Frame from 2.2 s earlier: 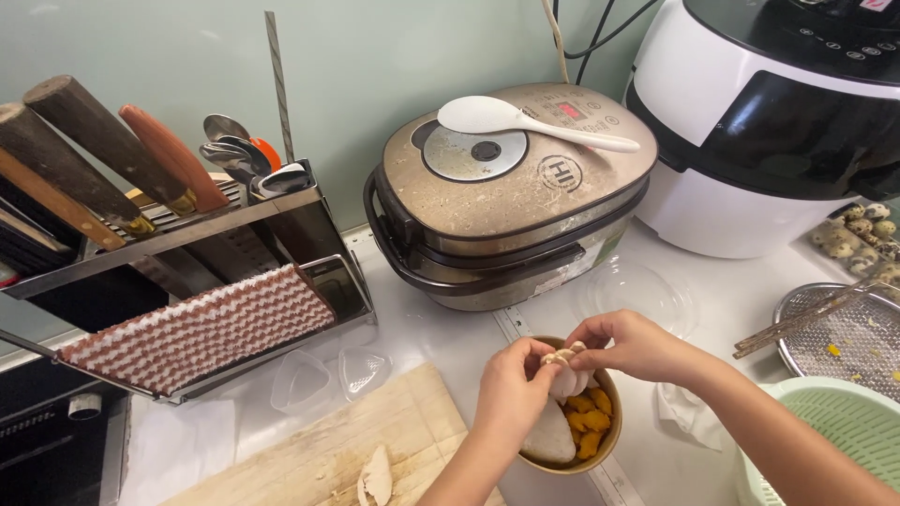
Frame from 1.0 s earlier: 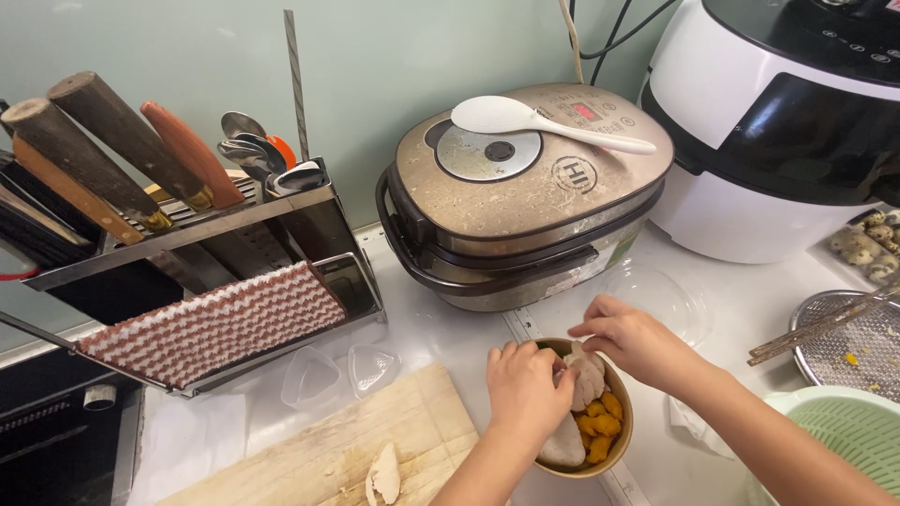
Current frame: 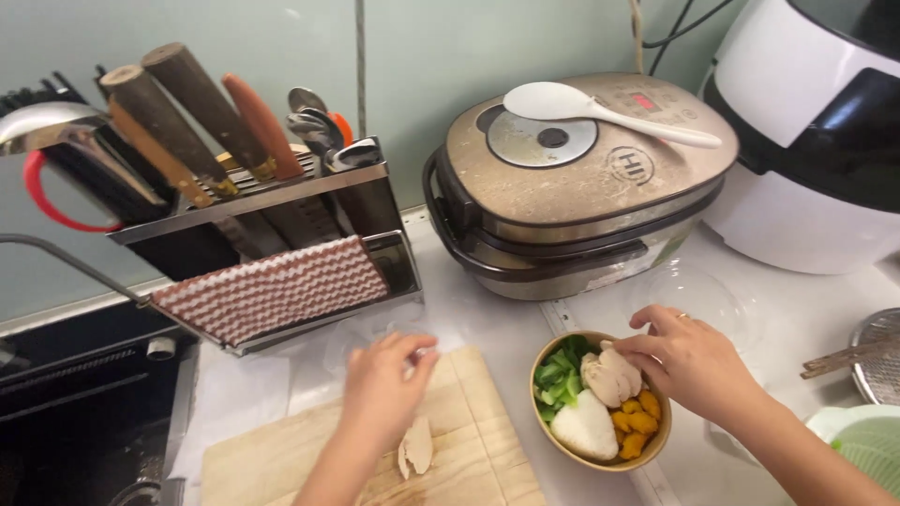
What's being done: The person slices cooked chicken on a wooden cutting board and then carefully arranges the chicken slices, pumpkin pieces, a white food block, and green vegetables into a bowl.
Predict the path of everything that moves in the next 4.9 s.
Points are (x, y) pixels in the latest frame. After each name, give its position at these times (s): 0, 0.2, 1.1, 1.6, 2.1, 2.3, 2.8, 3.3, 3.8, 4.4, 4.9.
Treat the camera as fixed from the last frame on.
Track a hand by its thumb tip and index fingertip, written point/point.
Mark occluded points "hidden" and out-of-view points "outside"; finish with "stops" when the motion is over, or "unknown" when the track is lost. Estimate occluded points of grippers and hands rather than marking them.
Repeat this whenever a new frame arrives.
smaller bunch of cooked chicken slices: (415, 447) (415, 447) (429, 430) (589, 347) (585, 351) stops
left hand: (437, 356)/(437, 348) (394, 423)/(389, 416) (437, 428)/(444, 413) (583, 338)/(590, 329) (567, 345)/(587, 325) (554, 351)/(574, 330) (542, 359)/(568, 330) (558, 366)/(576, 335) (367, 471)/(346, 462) (477, 401)/(477, 379) (579, 333)/(577, 325)
right hand: (628, 353)/(620, 350) (593, 352)/(586, 343) (668, 324)/(652, 311) (621, 332)/(605, 326) (600, 338)/(596, 332) (598, 340)/(601, 337) (601, 338)/(602, 335) (589, 342)/(591, 337) (607, 339)/(602, 328) (650, 356)/(638, 349) (628, 348)/(625, 346)

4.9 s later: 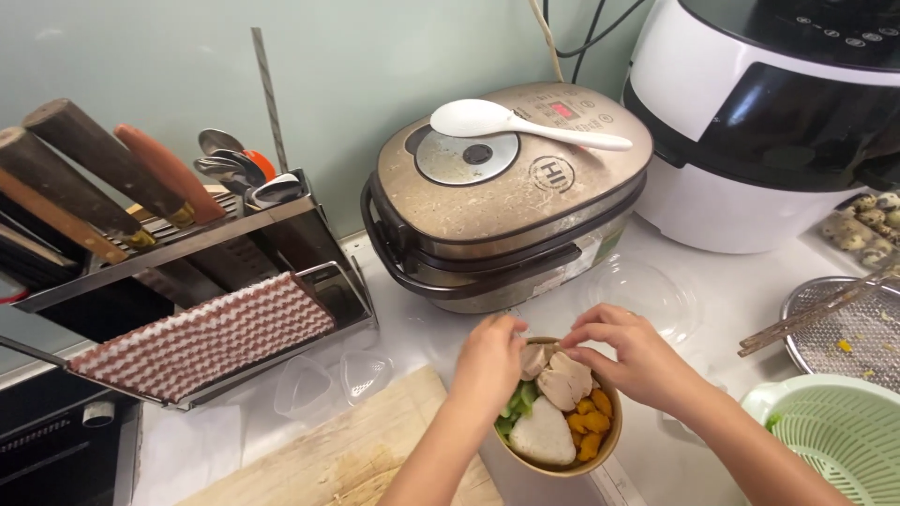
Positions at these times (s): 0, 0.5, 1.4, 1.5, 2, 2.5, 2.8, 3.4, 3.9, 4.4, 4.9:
left hand: (524, 341)/(522, 332) (530, 363)/(538, 363) (509, 369)/(499, 369) (504, 369)/(497, 370) (505, 356)/(505, 358) (483, 390)/(478, 395) (479, 418)/(478, 422) (272, 488)/(272, 488) (315, 489)/(313, 493) outside/(333, 500) (331, 495)/(336, 469)
right hand: (566, 352)/(564, 349) (555, 356)/(552, 358) (591, 333)/(569, 332) (606, 337)/(584, 331) (601, 403)/(603, 399) (530, 407)/(537, 402) (507, 403)/(522, 396) (503, 407)/(522, 405) (540, 444)/(560, 444) (576, 486)/(588, 477) (572, 466)/(580, 458)

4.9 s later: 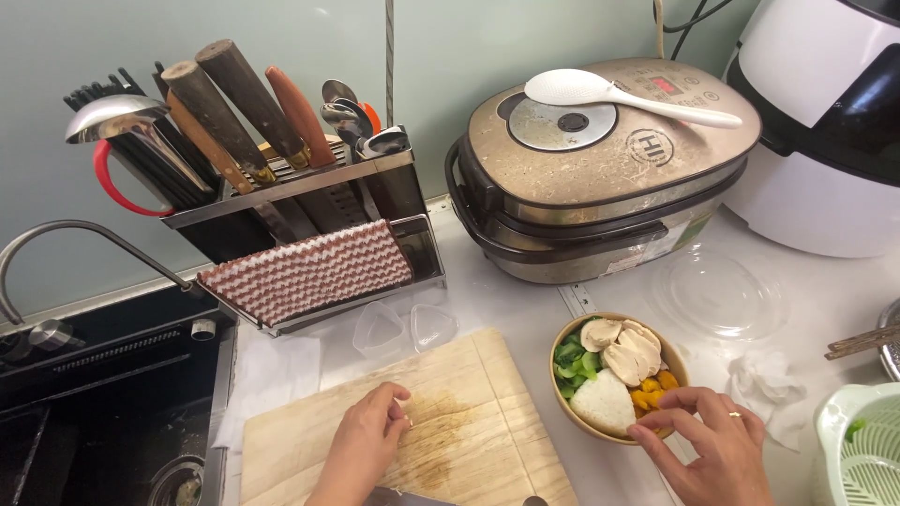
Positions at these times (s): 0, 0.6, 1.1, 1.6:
left hand: (400, 426)/(406, 405) (402, 421)/(413, 396) (409, 423)/(413, 398) (470, 412)/(475, 386)
right hand: (636, 435)/(645, 429) (645, 430)/(653, 428) (870, 397)/(871, 397) (854, 420)/(865, 434)

